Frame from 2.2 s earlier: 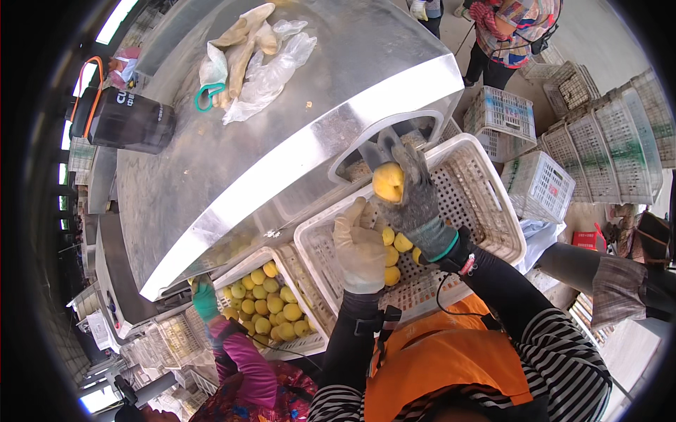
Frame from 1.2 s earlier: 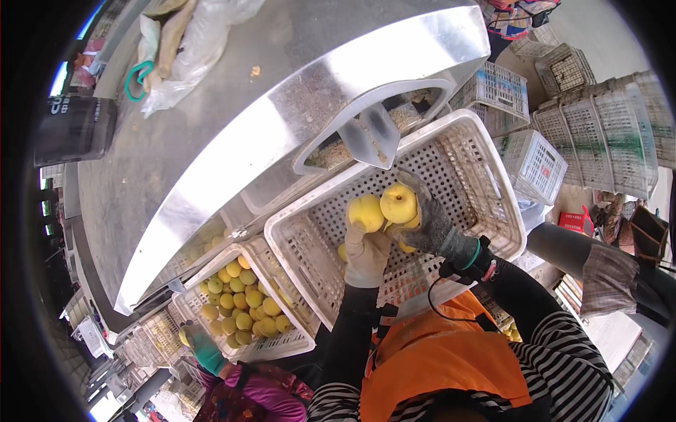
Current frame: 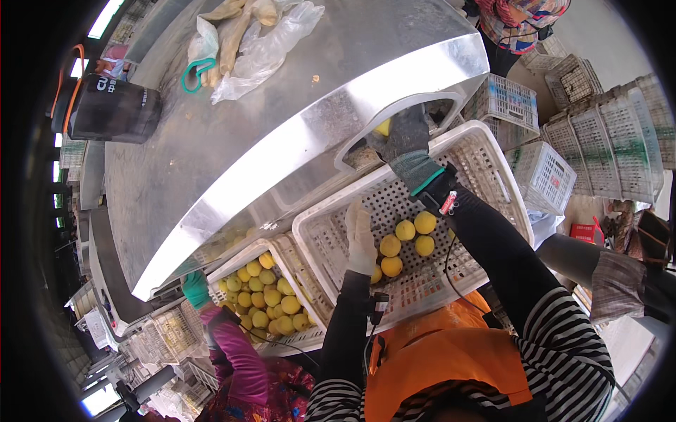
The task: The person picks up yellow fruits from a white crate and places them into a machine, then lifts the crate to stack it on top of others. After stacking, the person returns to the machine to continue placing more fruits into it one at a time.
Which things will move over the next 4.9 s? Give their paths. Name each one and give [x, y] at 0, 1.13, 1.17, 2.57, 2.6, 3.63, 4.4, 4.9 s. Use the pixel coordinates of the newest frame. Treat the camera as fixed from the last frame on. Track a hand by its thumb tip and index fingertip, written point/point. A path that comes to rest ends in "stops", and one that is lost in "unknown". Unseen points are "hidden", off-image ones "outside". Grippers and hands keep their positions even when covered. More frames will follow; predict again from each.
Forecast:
yellow fruit: [425, 223] [404, 244] [406, 235] hidden hidden hidden hidden hidden
yellow fruit: [405, 230] [381, 204] [377, 199] hidden hidden hidden hidden hidden
greenish-yellow fruit: hidden hidden hidden [453, 229] [453, 229] [433, 201] hidden hidden
yellow fruit: hidden hidden hidden hidden hidden [374, 209] [392, 200] hidden
left hand: [364, 212]/[365, 193] [375, 208]/[385, 194] [371, 207]/[379, 192] [403, 228]/[391, 206] [398, 233]/[384, 211] [345, 211]/[377, 187] [394, 226]/[373, 183] [363, 258]/[352, 256]
right hand: [363, 134]/[391, 103] [396, 262]/[404, 204] [393, 261]/[403, 198] [368, 147]/[378, 115] [363, 150]/[367, 119] [409, 225]/[422, 167] [377, 228]/[387, 169] [370, 225]/[374, 192]

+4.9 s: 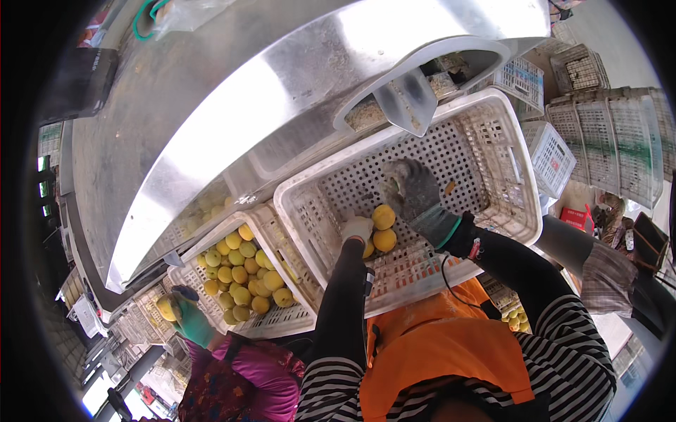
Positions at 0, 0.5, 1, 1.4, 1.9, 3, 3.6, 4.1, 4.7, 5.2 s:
white plastic crate: [408, 206] [408, 206] [408, 206] [408, 206] [408, 206] [408, 206] [408, 206] [408, 206] [408, 206] [433, 192]
yellow fruit: [383, 217] [409, 178] [419, 87] hidden hidden hidden hidden hidden hidden hidden
yellow fruit: hidden [383, 195] [401, 179] [421, 167] [421, 89] hidden hidden hidden hidden hidden
yellow fruit: [384, 239] [384, 239] [384, 239] [384, 239] [384, 239] [429, 201] [438, 107] hidden hidden hidden
yellow fruit: [367, 248] [367, 248] [367, 248] [367, 248] [367, 248] [380, 179] [387, 168] [419, 156] hidden hidden
left hand: [366, 221]/[354, 218] [391, 198]/[386, 183] [369, 171]/[395, 153] [396, 171]/[417, 144] [359, 172]/[374, 166] [360, 171]/[376, 158] [361, 156]/[372, 141] [373, 139]/[398, 119] [370, 193]/[374, 175] [345, 245]/[321, 233]
right hand: [382, 188]/[391, 152] [401, 194]/[414, 162] [403, 95]/[441, 57] [410, 201]/[450, 125] [400, 98]/[436, 57] [413, 231]/[435, 164] [412, 128]/[449, 79] [404, 163]/[419, 108] [401, 100]/[407, 81] [525, 202]/[526, 200]

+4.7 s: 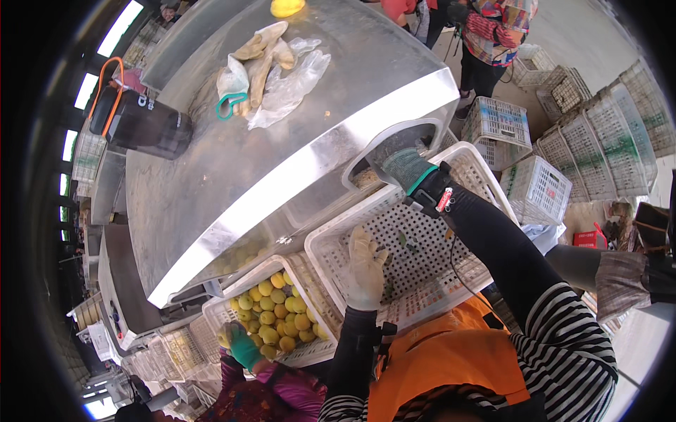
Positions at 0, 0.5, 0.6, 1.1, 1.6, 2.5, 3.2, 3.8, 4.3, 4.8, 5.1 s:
white plastic crate: [412, 243] [418, 238] [425, 237] [538, 179] [555, 140] stops
left hand: [365, 243]/[367, 230] [352, 293]/[332, 286] [355, 297]/[346, 287] [526, 188]/[521, 163] [528, 211]/[529, 202] [605, 404]/[609, 403] unknown
right hand: [377, 167]/[380, 152] [503, 227]/[506, 226] [509, 228]/[512, 228] [587, 241]/[589, 249] [552, 227]/[551, 228] outside unknown

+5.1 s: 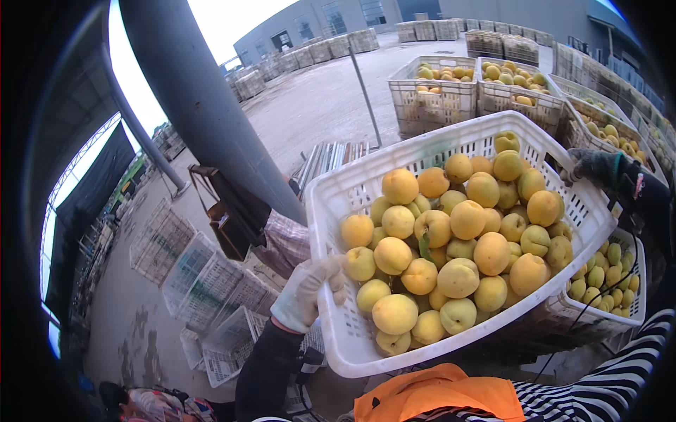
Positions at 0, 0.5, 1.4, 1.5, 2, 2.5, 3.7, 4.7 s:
white plastic crate of yellow fruit: [454, 243] [398, 350] outside outside outside outside stops
left hand: [337, 256]/[347, 258] [334, 391]/[338, 388] outside outside outside outside outside outside
right hand: [573, 175]/[564, 168] [513, 193]/[507, 193] [310, 415]/[305, 411] [304, 420]/[303, 417] outside outside outside outside

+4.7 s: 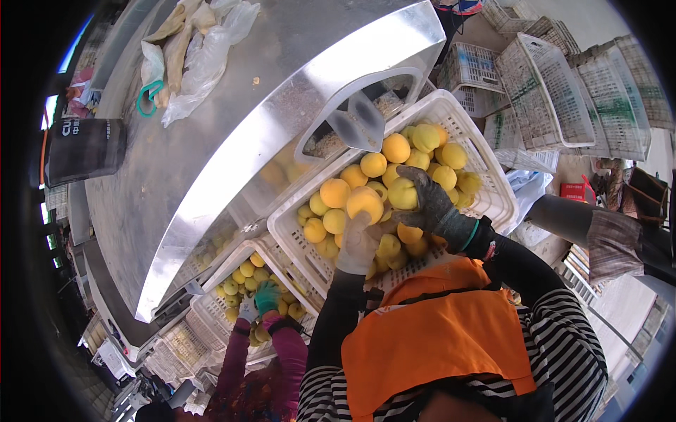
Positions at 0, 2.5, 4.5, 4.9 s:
yellow fruit: hidden hidden [350, 185] [344, 220]
left hand: [368, 213]/[368, 192] [362, 204]/[368, 176] [389, 171]/[365, 159] [329, 226]/[355, 191]
right hand: [396, 212]/[401, 167] [383, 246]/[385, 162] [397, 172]/[395, 140] [385, 240]/[382, 174]

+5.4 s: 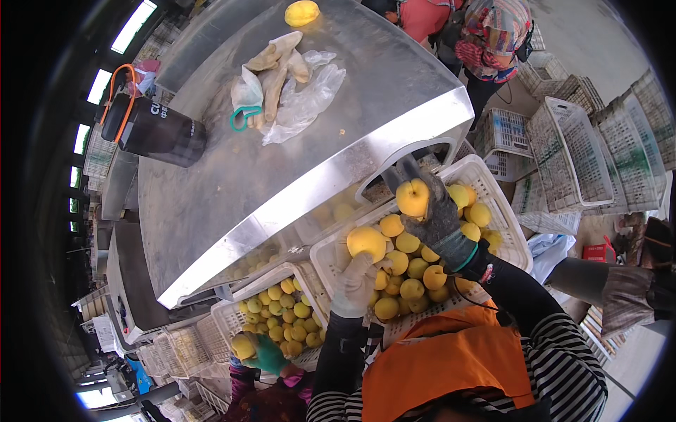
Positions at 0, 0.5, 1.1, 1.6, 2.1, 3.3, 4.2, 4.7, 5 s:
yellow fruit: [365, 244] [398, 234] hidden hidden hidden hidden hidden hidden hidden
yellow fruit: hidden hidden [397, 223] [385, 236] [384, 237] hidden hidden hidden hidden
greenish-yellow fruit: hidden hidden hidden hidden hidden hidden [418, 229] [427, 231] [427, 218]
left hand: [372, 252]/[361, 220] [375, 238]/[381, 220] [408, 227]/[382, 218] [389, 233]/[381, 229] [362, 230]/[390, 216] [415, 248]/[408, 221] [370, 246]/[381, 227] [376, 265]/[399, 239] [368, 249]/[388, 228]
right hand: [405, 212]/[426, 169] [382, 250]/[397, 194] [426, 207]/[428, 195] [410, 219]/[419, 191] [409, 256]/[414, 205] [397, 169]/[398, 159] [412, 257]/[417, 207] [418, 249]/[428, 198] [411, 232]/[423, 181]

